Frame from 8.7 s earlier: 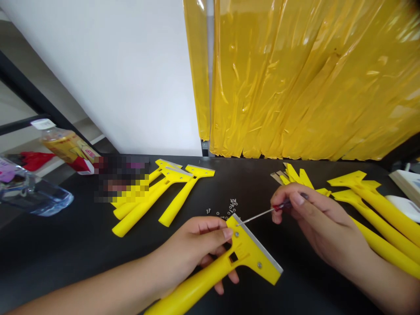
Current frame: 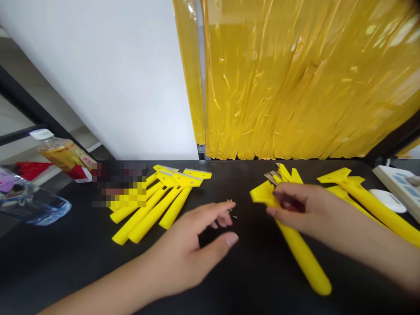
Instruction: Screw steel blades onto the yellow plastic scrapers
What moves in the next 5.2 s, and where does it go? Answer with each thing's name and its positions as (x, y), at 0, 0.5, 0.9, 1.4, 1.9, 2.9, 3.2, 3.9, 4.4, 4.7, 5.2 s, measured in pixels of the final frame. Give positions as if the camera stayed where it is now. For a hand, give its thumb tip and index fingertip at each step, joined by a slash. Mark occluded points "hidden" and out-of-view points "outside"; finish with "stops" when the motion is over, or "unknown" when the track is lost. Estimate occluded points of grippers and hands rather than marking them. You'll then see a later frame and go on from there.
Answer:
screwdriver with dark red handle: hidden (279, 192) (286, 182) (292, 174) (293, 173) (275, 186) (257, 206) (251, 216) (253, 208) (248, 220) (267, 216)
yellow plastic scraper handle: hidden (206, 243) (205, 247) (205, 250) (205, 251) (204, 258) (202, 263) (202, 271) (200, 271) stops
steel scraper blade: hidden hidden hidden hidden hidden (259, 199) (246, 222) (237, 232) (233, 231) stops
yellow plastic clamp plate: hidden hidden hidden (283, 174) (282, 174) (262, 190) (246, 209) (238, 218) (245, 218) (239, 229) (257, 222)
left hand: (233, 232)/(239, 211) (214, 202)/(223, 217) (221, 207)/(223, 225) (224, 210)/(225, 227) (226, 213)/(226, 228) (228, 219)/(231, 226) (232, 221)/(235, 229) (237, 231)/(237, 237) (234, 232)/(234, 238) (233, 230)/(234, 236) (232, 231)/(230, 241)

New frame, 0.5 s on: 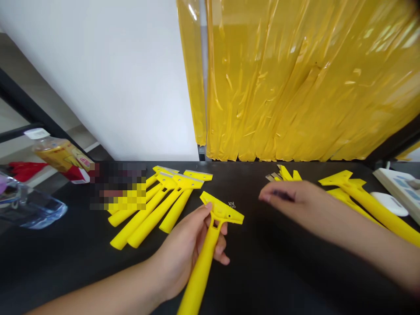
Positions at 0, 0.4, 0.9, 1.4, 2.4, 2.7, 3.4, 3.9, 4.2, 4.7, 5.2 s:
screwdriver with dark red handle: (282, 195) (289, 185) (294, 176) (295, 175) (279, 189) (262, 209) (255, 220) (258, 212) (252, 224) (270, 219) (270, 234)
yellow plastic scraper handle: (209, 248) (208, 252) (208, 256) (208, 256) (207, 263) (205, 269) (205, 277) (203, 277) (204, 276) (202, 279) (197, 314)
steel scraper blade: hidden hidden hidden hidden (263, 202) (250, 226) (240, 236) (236, 236) (235, 237) (236, 235) (253, 277)
yellow plastic clamp plate: hidden hidden (285, 176) (284, 176) (266, 193) (250, 213) (241, 222) (250, 222) (243, 233) (260, 225) hidden
left hand: (217, 205)/(226, 221) (225, 211)/(226, 229) (227, 213)/(228, 231) (230, 217)/(229, 232) (231, 223)/(234, 230) (235, 226)/(238, 233) (241, 235)/(240, 241) (238, 236)/(237, 242) (236, 235)/(237, 240) (235, 236)/(233, 246) (250, 278)/(237, 295)
right hand: (265, 197)/(262, 202) (292, 175)/(293, 170) (281, 180)/(291, 182) (284, 181)/(290, 180) (263, 199)/(268, 204) (249, 223)/(251, 226) (239, 234)/(247, 240) (243, 228)/(244, 227) (238, 242)/(243, 236) (260, 224)/(265, 229) (242, 243)/(248, 248)

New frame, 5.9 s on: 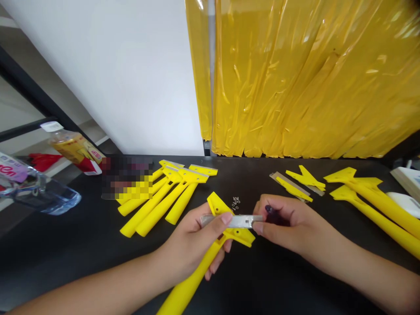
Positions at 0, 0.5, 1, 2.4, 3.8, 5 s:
screwdriver with dark red handle: (273, 215) (274, 221) (270, 212) (264, 234) (285, 210) (260, 219)
yellow plastic scraper handle: (207, 259) (209, 269) (210, 273) (215, 280) (210, 266) (211, 271)
steel scraper blade: (233, 221) (240, 234) (241, 234) (247, 239) (239, 224) (242, 221)
yellow plastic clamp plate: hidden hidden hidden hidden (271, 219) (239, 229)
left hand: (231, 212)/(229, 226) (242, 226)/(236, 237) (247, 235)/(238, 244) (252, 243)/(245, 259) (240, 227)/(236, 240) (235, 220)/(237, 241)
right hand: (250, 226)/(263, 230) (252, 230)/(257, 240) (249, 227)/(258, 232) (244, 233)/(250, 239) (274, 222)/(284, 222) (237, 226)/(248, 231)

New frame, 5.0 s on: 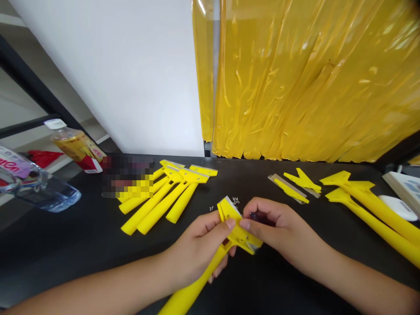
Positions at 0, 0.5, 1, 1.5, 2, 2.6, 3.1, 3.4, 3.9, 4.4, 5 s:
screwdriver with dark red handle: (259, 218) (253, 219) (259, 227) (265, 224) (271, 221) hidden hidden hidden hidden (264, 210) (262, 210)
yellow plastic scraper handle: (211, 267) (214, 263) (214, 262) (220, 241) (233, 270) (228, 278) (202, 238) (202, 240) (204, 244) (212, 253) (210, 248)
steel scraper blade: (241, 220) (243, 219) (239, 217) (259, 242) (289, 265) (249, 235) (227, 198) (226, 197) (228, 200) (236, 206) (231, 203)
yellow plastic clamp plate: (239, 227) (238, 228) (235, 227) (250, 244) (278, 271) (254, 255) (224, 207) (224, 206) (226, 209) (233, 216) (228, 213)
left hand: (235, 218)/(236, 239) (237, 220)/(236, 237) (233, 218)/(236, 237) (233, 249)/(245, 232) (270, 290)/(260, 238) (259, 251)/(260, 270) (225, 204)/(224, 226) (226, 206)/(224, 224) (228, 209)/(225, 230) (233, 216)/(233, 238) (232, 213)/(230, 234)
right hand: (237, 224)/(247, 230) (235, 229)/(246, 233) (240, 242)/(255, 246) (253, 212)/(270, 240) (249, 234)/(263, 247) (244, 230)/(250, 245) (259, 222)/(238, 216) (254, 216)/(245, 212) (254, 212)/(251, 217) (253, 213)/(262, 226) (252, 218)/(254, 227)

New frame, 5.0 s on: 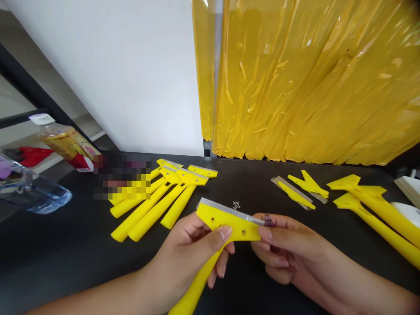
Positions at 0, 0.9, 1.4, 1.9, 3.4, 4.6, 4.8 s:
screwdriver with dark red handle: (268, 221) (265, 225) (264, 226) (262, 227) (282, 209) (286, 220) (297, 231)
yellow plastic scraper handle: (207, 265) (208, 272) (209, 268) (207, 271) (199, 253) (197, 254) (200, 260)
steel scraper blade: (232, 212) (230, 214) (231, 216) (230, 217) (218, 204) (218, 204) (223, 210)
yellow plastic clamp plate: (229, 223) (227, 225) (228, 227) (227, 227) (216, 214) (215, 212) (220, 220)
left hand: (233, 225)/(231, 248) (237, 231)/(228, 250) (237, 232)/(233, 250) (238, 234)/(235, 254) (226, 217)/(216, 243) (225, 216)/(216, 238) (229, 222)/(220, 247)
right hand: (256, 231)/(258, 241) (246, 235)/(255, 247) (244, 236)/(251, 246) (244, 241)/(255, 252) (275, 202)/(274, 208) (286, 221)/(281, 219) (306, 235)/(298, 228)

